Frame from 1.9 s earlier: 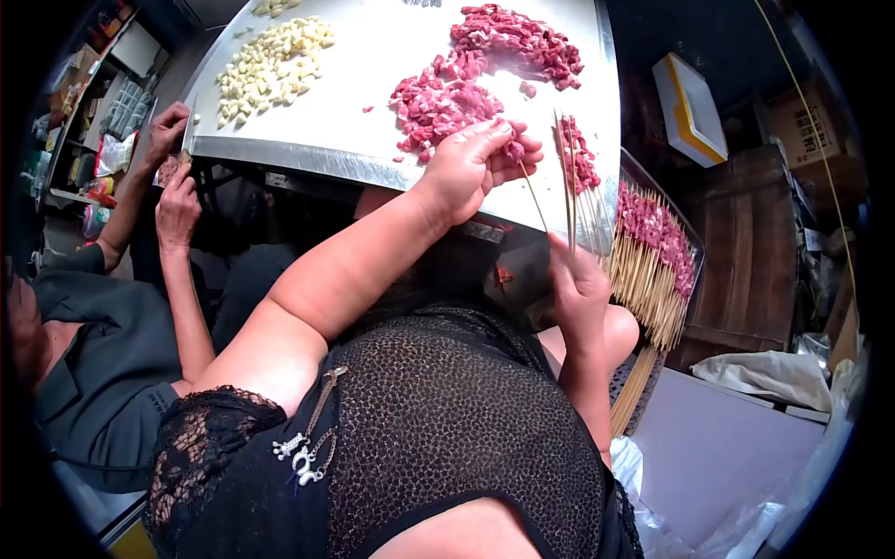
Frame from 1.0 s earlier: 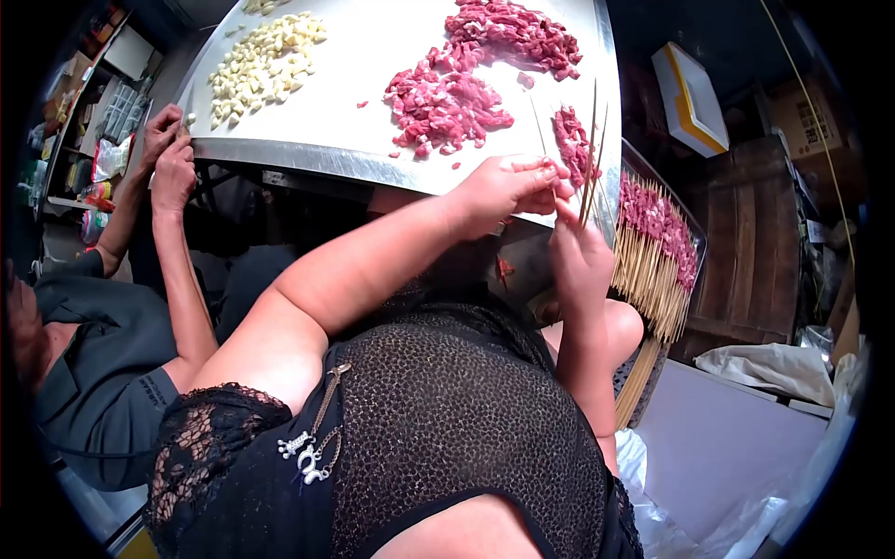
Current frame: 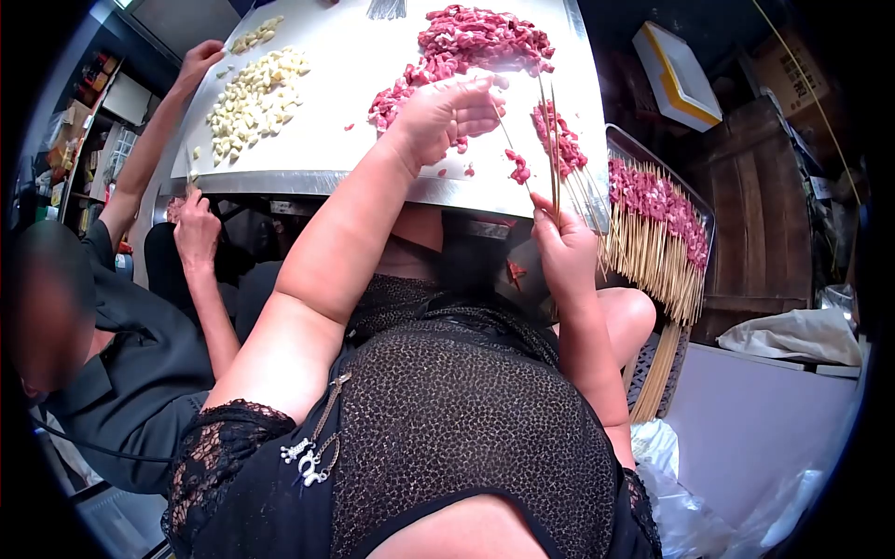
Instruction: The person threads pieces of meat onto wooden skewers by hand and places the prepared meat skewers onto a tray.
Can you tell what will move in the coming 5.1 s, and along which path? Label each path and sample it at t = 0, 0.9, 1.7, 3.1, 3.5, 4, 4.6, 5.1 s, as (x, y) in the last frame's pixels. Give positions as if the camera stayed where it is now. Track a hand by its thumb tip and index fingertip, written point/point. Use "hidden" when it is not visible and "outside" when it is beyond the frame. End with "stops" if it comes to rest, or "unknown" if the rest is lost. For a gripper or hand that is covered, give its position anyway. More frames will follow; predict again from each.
wooden skewer: (520, 168) (524, 170) (516, 171) (540, 176) (530, 175) (527, 176) (537, 175) (515, 176)
bunch of bare wooden skewers: (552, 154) (558, 156) (558, 157) (585, 177) (575, 176) (570, 175) (583, 174) (559, 177)
piece of red meat: (519, 170) (524, 174) (517, 176) (539, 176) (530, 176) (525, 177) (536, 175) (517, 180)
piece of pink meat: (482, 81) (490, 88) (491, 91) (534, 140) (521, 141) (515, 142) (526, 139) (503, 147)
small piece of pink meat: hidden hidden hidden hidden (449, 63) (454, 52) (490, 78) (470, 71)
left hand: (482, 81)/(498, 84) (485, 89)/(503, 95) (484, 93)/(501, 95) (442, 99)/(445, 90) (446, 64)/(454, 70) (456, 58)/(465, 58) (492, 80)/(500, 91) (473, 76)/(490, 82)
right hand: (538, 213)/(534, 198) (544, 219)/(542, 201) (536, 219)/(531, 202) (554, 237)/(549, 219) (550, 238)/(544, 221) (544, 237)/(537, 222) (554, 234)/(548, 218) (542, 241)/(534, 222)

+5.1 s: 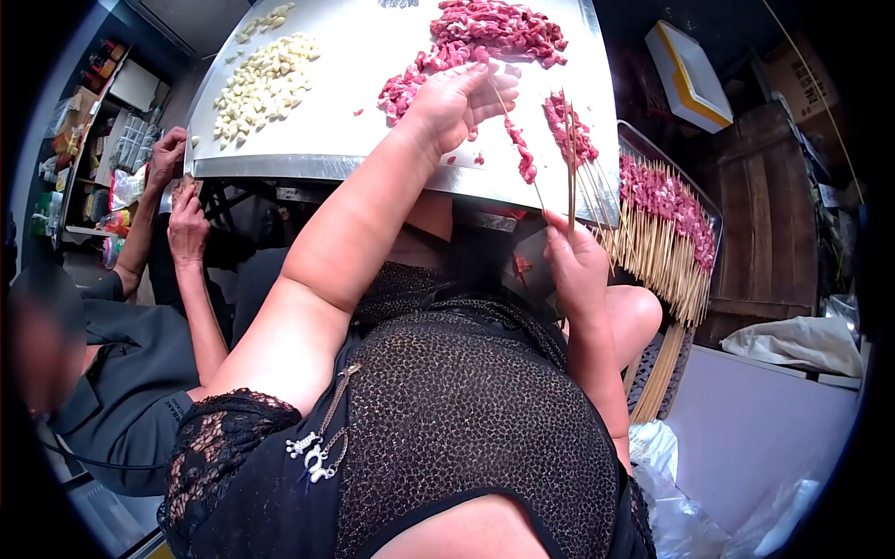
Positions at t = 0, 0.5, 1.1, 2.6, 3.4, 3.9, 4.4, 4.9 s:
wooden skewer: (526, 165) (547, 167) (563, 166) (541, 162) (547, 167) (546, 157) (531, 184) (550, 158)
bunch of bare wooden skewers: (571, 168) (592, 174) (610, 171) (585, 161) (589, 164) (589, 164) (556, 161) (593, 165)
piece of red meat: (527, 169) (546, 168) (566, 167) (541, 163) (546, 167) (545, 157) stops
piece of pink meat: (515, 136) (538, 134) hidden (530, 128) (537, 135) hidden hidden hidden
small piece of pink meat: (482, 59) (477, 60) (523, 57) (507, 75) (529, 91) (537, 112) stops
left hand: (485, 63)/(502, 70) (475, 66)/(473, 71) (512, 61)/(517, 66) (506, 71)/(516, 70) (508, 71)/(526, 75) (527, 89)/(548, 96) (529, 103)/(546, 111) (529, 99)/(554, 111)
right hand: (551, 232)/(544, 213) (564, 231)/(560, 212) (578, 230)/(575, 211) (565, 226)/(562, 209) (569, 231)/(566, 214) (562, 221)/(557, 203) (535, 224)/(532, 209) (562, 219)/(556, 201)

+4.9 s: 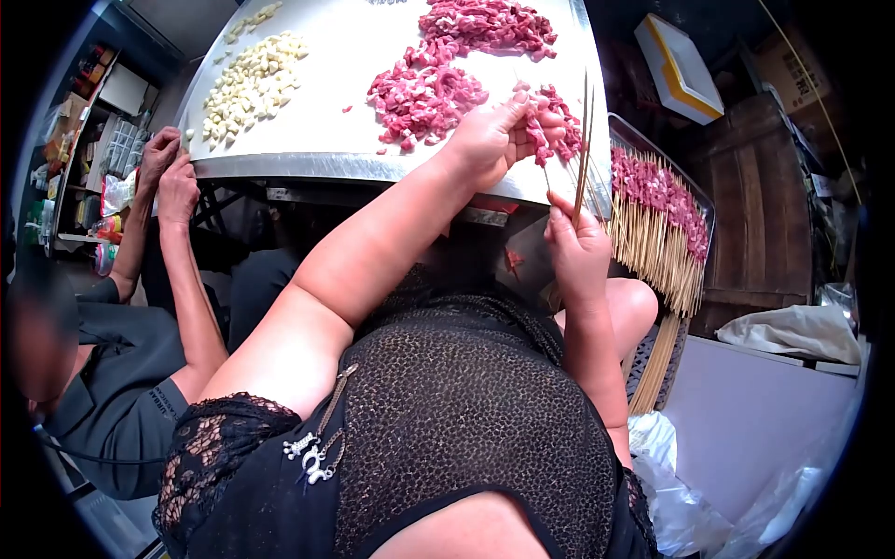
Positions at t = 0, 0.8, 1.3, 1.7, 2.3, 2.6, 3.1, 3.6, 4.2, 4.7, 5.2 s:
wooden skewer: (541, 151) (567, 157) (567, 157) (567, 157) hidden hidden hidden hidden hidden hidden hidden
wooden skewer: hidden hidden hidden (539, 198) (569, 245) (592, 243) (585, 197) (525, 114) (529, 109) (534, 125) (530, 129)
bunch of bare wooden skewers: (585, 157) (593, 145) (602, 163) (562, 196) (612, 251) (635, 262) (625, 209) (553, 101) (554, 110) (580, 122) (568, 123)
strip of red meat: hidden hidden hidden (427, 43) (509, 87) (555, 81) (563, 69) (488, 31) (493, 42) (499, 59) (499, 68)
left hand: (519, 91)/(545, 103) (452, 70)/(444, 69) (443, 90)/(426, 85) (437, 44)/(449, 55) (518, 80)/(521, 75) (568, 87)/(570, 76) (557, 51)/(573, 60) (478, 26)/(492, 26) (491, 41)/(506, 41) (506, 60)/(519, 63) (494, 59)/(514, 62)
right hand: (555, 211)/(549, 193) (602, 182)/(598, 174) (595, 214)/(582, 230) (562, 256)/(549, 269) (582, 312)/(581, 288) (594, 320)/(596, 293) (596, 269)/(595, 245) (558, 177)/(557, 156) (562, 178)/(560, 161) (561, 193)/(558, 174) (561, 197)/(559, 175)

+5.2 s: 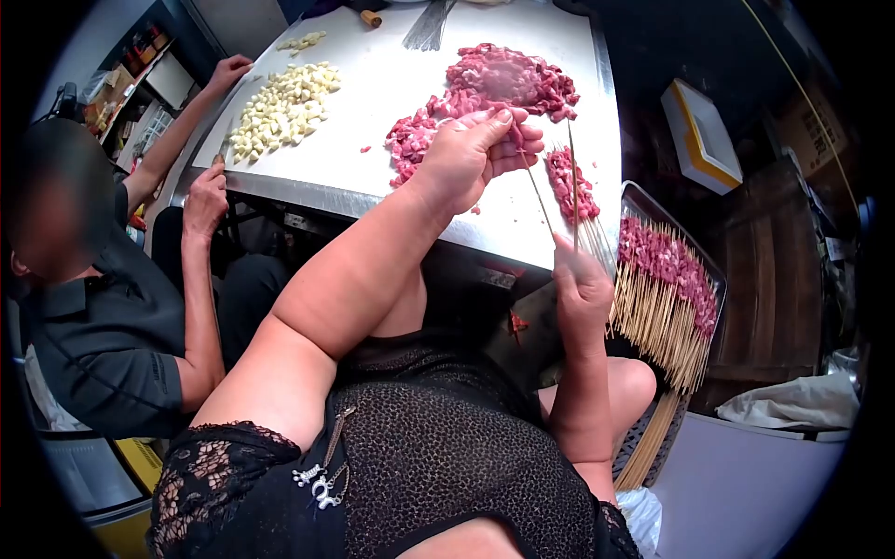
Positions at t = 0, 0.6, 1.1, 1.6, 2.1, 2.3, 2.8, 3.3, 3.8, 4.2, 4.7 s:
wooden skewer: (536, 189) (534, 192) (535, 193) (536, 197) (559, 180) (574, 172) (553, 176) (527, 198) stops
bunch of bare wooden skewers: (575, 184) (583, 193) (576, 192) (590, 199) (614, 189) (627, 188) (607, 189) (569, 197) (570, 202) (569, 199) (577, 199)
strip of red meat: (509, 123) (521, 141) (523, 138) (529, 136) (569, 204) (573, 203) (556, 208) (531, 216) stops
left hand: (504, 113)/(524, 118) (513, 117)/(528, 119) (511, 126)/(535, 125) (518, 129)/(545, 133) (553, 167)/(577, 176) (569, 197)/(586, 207) (422, 121)/(413, 118) (501, 122)/(510, 114) (493, 111)/(512, 114) (502, 120)/(520, 125) (508, 127)/(531, 136)
right hand: (560, 261)/(560, 238) (550, 256)/(546, 239) (554, 256)/(554, 240) (542, 259)/(537, 241) (558, 245)/(555, 223) (569, 240)/(567, 220) (560, 247)/(556, 230) (540, 254)/(537, 237) stops

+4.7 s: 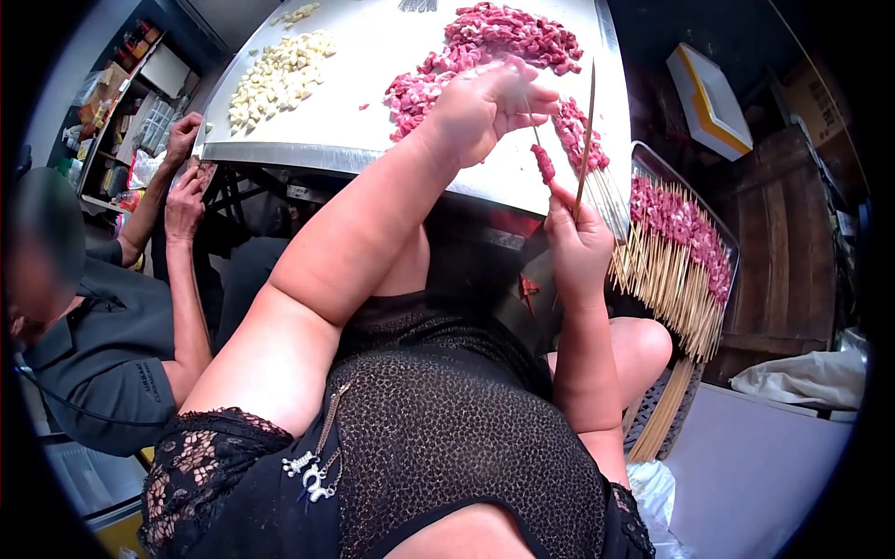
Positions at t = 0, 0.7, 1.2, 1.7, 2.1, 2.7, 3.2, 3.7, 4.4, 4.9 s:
wooden skewer: (538, 143) (548, 121) (560, 123) (527, 144) (531, 139) (519, 150) (531, 145) (533, 148) (541, 140) (531, 134)
bunch of bare wooden skewers: (586, 143) (590, 136) (614, 143) (566, 145) (575, 148) (556, 154) (563, 147) (570, 150) stops
strip of red meat: (544, 164) (548, 139) (565, 137) (528, 146) (531, 143) (519, 153) (531, 147) (532, 150) (538, 142) (524, 137)
piece of fatty meat: (522, 70) (541, 105) (557, 97) (516, 117) (522, 110) (508, 122) (519, 115) (519, 120) (530, 108) hidden
piece of pink meat: hidden hidden hidden (471, 48) (475, 48) (487, 59) (501, 60) (508, 63) (518, 67) (512, 77)
left hand: (510, 68)/(534, 77) (541, 97)/(562, 109) (451, 74)/(445, 69) (473, 52)/(484, 54) (477, 46)/(486, 55) (467, 47)/(486, 49) (499, 62)/(512, 61) (487, 47)/(498, 47) (513, 67)/(527, 71) (508, 68)/(527, 75)
right hand: (553, 203)/(552, 186) (561, 195)/(554, 178) (578, 208)/(570, 190) (554, 213)/(549, 197) (556, 212)/(553, 196) (549, 219)/(545, 203) (555, 216)/(553, 200) (561, 219)/(558, 203) (560, 211)/(557, 196) (547, 213)/(545, 190)

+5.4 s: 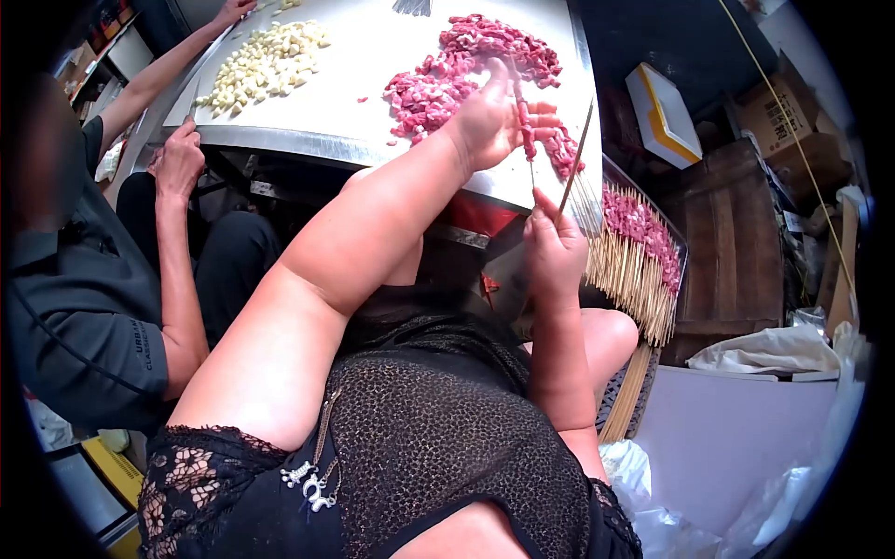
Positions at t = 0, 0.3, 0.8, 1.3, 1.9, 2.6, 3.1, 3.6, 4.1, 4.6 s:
wooden skewer: (527, 137) (534, 145) (565, 170) (565, 170) hidden hidden hidden hidden hidden hidden
wooden skewer: hidden hidden hidden (545, 133) (536, 145) (528, 152) (526, 151) (526, 153) (532, 143) (532, 146)
bunch of bare wooden skewers: (576, 159) (575, 163) (609, 160) (554, 134) (574, 153) (564, 158) (555, 156) (556, 153) (566, 149) (564, 153)
piece of pink meat: (516, 87) (531, 103) hidden hidden hidden hidden hidden hidden hidden hidden
piece of red meat: hidden hidden hidden hidden (477, 58) (481, 68) (490, 72) (496, 73) (517, 81) (516, 80)
left hand: (501, 65)/(538, 89) (538, 95)/(552, 109) (445, 52)/(443, 47) (464, 79)/(472, 75) (483, 57)/(488, 67) (484, 67)/(484, 65) (502, 78)/(502, 83) (504, 83)/(505, 80) (525, 85)/(525, 83) (516, 75)/(521, 77)
right hand: (536, 211)/(533, 191) (546, 218)/(545, 196) (605, 193)/(604, 181) (553, 186)/(536, 196) (549, 193)/(541, 185) (545, 202)/(538, 192) (544, 205)/(539, 188) (541, 204)/(538, 186) (546, 197)/(542, 181) (550, 200)/(544, 184)

